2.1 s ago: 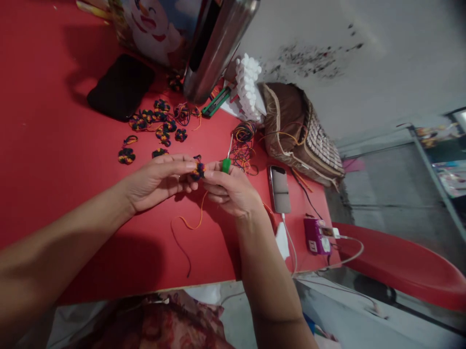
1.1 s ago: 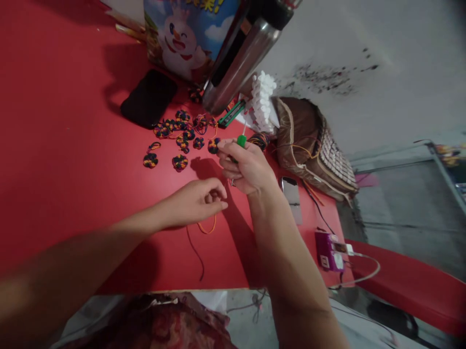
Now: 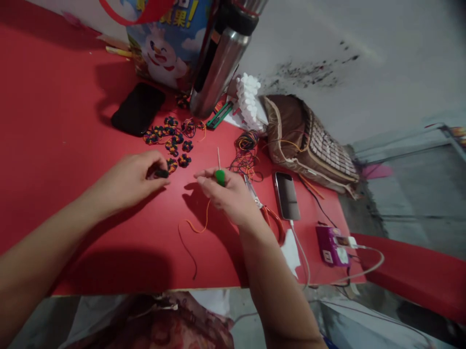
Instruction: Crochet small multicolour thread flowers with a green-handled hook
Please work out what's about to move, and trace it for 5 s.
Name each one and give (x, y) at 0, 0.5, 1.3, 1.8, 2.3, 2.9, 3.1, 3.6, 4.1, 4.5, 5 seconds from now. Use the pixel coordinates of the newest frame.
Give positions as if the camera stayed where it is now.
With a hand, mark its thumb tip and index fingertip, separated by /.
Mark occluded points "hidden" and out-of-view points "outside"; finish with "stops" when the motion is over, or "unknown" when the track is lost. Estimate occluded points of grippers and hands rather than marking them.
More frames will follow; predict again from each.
green-handled crochet hook: (220, 177) (220, 179) (219, 179) (221, 177) (241, 178) (238, 173) (236, 173) (238, 173) (243, 171) (241, 171) (238, 173)
navy and orange crocheted flower: (159, 174) (195, 185) (196, 188) (198, 185) (196, 188) (205, 190) (201, 186) (201, 188) (200, 186) (201, 184) (200, 187)
left hand: (173, 180)/(165, 177) (204, 200)/(193, 181) (200, 190)/(196, 176) (199, 191)/(197, 172) (196, 189)/(195, 173) (201, 196)/(205, 183) (203, 194)/(207, 187) (210, 200)/(199, 196) (209, 199)/(197, 193) (206, 195)/(202, 193) (206, 192)/(199, 189)
right hand: (192, 175)/(196, 178) (195, 185)/(204, 186) (195, 187)/(203, 186) (200, 181)/(206, 183) (210, 180)/(211, 183) (215, 169)/(220, 178) (211, 169)/(220, 179) (214, 172)/(223, 179) (217, 168)/(229, 177) (216, 168)/(227, 177) (215, 172)/(225, 178)

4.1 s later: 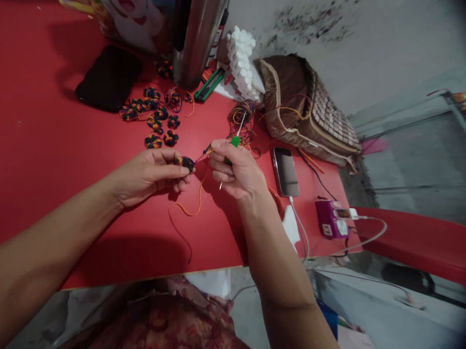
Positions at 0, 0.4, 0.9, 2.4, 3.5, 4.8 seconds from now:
green-handled crochet hook: (235, 142) (233, 143) (230, 144) (231, 143) (236, 146) (216, 155)
left hand: (198, 177)/(184, 172) (195, 174)/(191, 172) (195, 171)/(187, 169) (194, 171)/(192, 168) (188, 180)/(200, 157) (191, 167)/(180, 160)
right hand: (204, 139)/(221, 152) (203, 141)/(218, 153) (201, 144)/(216, 154) (203, 143)/(218, 154) (202, 144)/(214, 154) (181, 159)/(192, 160)

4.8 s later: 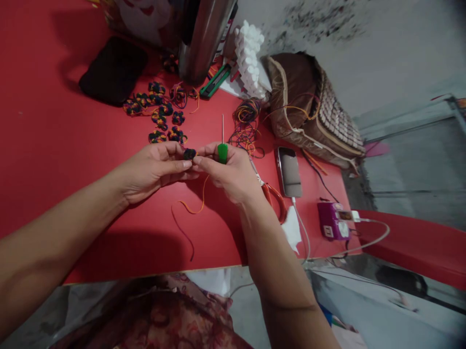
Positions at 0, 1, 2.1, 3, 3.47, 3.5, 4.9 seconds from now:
right hand: (187, 156)/(197, 157) (190, 157)/(206, 162) (191, 158)/(206, 162) (193, 137)/(206, 156) (192, 140)/(207, 153) (192, 140)/(206, 153) (186, 155)/(195, 153)

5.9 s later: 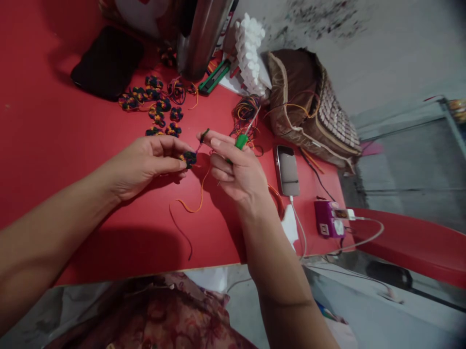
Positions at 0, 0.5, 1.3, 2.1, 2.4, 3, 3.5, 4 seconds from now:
green-handled crochet hook: (241, 142) (241, 145) (225, 150) (164, 93) (141, 101) (165, 136) (177, 114) (187, 102)
navy and orange crocheted flower: (189, 159) (189, 159) (186, 153) (121, 119) (119, 130) (124, 128) stops
navy and orange crocheted flower: (154, 132) (154, 132) (154, 132) (154, 132) (154, 132) (158, 129) (157, 116) (155, 114)
left hand: (191, 166)/(189, 154) (191, 167)/(185, 155) (190, 163)/(186, 150) (196, 194)/(179, 200) (196, 195)/(180, 201) stops
right hand: (205, 138)/(205, 135) (205, 146)/(205, 134) (190, 142)/(199, 155) (131, 113)/(157, 119) (127, 122)/(138, 119) (151, 138)/(165, 121) (169, 112)/(173, 101) (169, 100)/(170, 98)

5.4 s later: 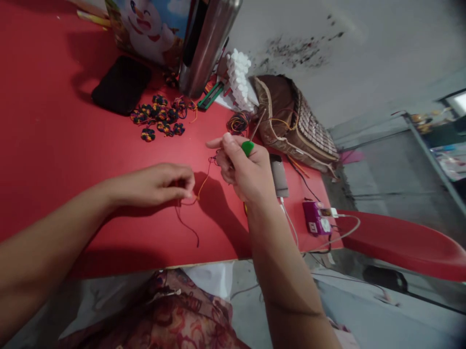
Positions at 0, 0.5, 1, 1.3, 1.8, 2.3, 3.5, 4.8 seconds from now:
green-handled crochet hook: (247, 148) (230, 151) (211, 167) (224, 161) (215, 162) (233, 156) (214, 163) (228, 158)
loose multicolour thread: (199, 190) (188, 162) (183, 158) (194, 159) (185, 164) (191, 159) (180, 166) (197, 160)
left hand: (191, 195)/(184, 198) (186, 142)/(172, 144) (173, 134)/(173, 130) (201, 155)/(199, 162) (182, 151)/(189, 130) (185, 160)/(190, 138) (177, 155)/(181, 121) (198, 176)/(202, 176)
right hand: (221, 124)/(209, 148) (212, 128)/(199, 153) (177, 163)/(181, 176) (191, 157)/(190, 170) (188, 153)/(192, 165) (205, 146)/(204, 153) (185, 156)/(187, 164) (200, 147)/(202, 164)

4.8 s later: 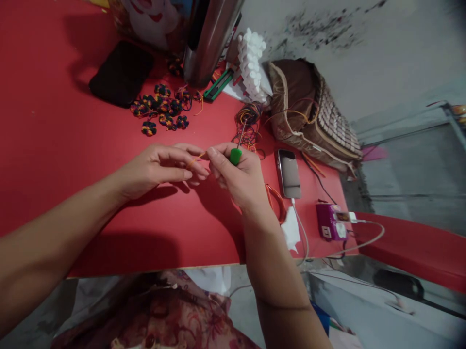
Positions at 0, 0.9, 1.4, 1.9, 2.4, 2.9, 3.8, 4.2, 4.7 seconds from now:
green-handled crochet hook: (235, 156) (217, 161) (217, 161) (230, 154) (211, 168) (243, 164) (255, 154) (194, 182) (232, 168)
loose multicolour thread: (200, 156) (184, 160) (188, 158) (198, 159) (183, 164) (199, 146) (207, 151) (175, 168) (185, 164)
left hand: (200, 175)/(205, 175) (187, 134)/(184, 155) (187, 135)/(193, 140) (202, 159)/(195, 168) (188, 138)/(191, 144) (196, 140)/(197, 143) (205, 154)/(198, 165) (190, 143)/(188, 141) (184, 147)/(186, 134)
right hand: (203, 142)/(205, 161) (183, 153)/(194, 173) (185, 155)/(193, 168) (196, 142)/(208, 164) (183, 157)/(183, 166) (206, 142)/(208, 153) (217, 131)/(223, 147) (173, 169)/(168, 178) (204, 152)/(187, 157)

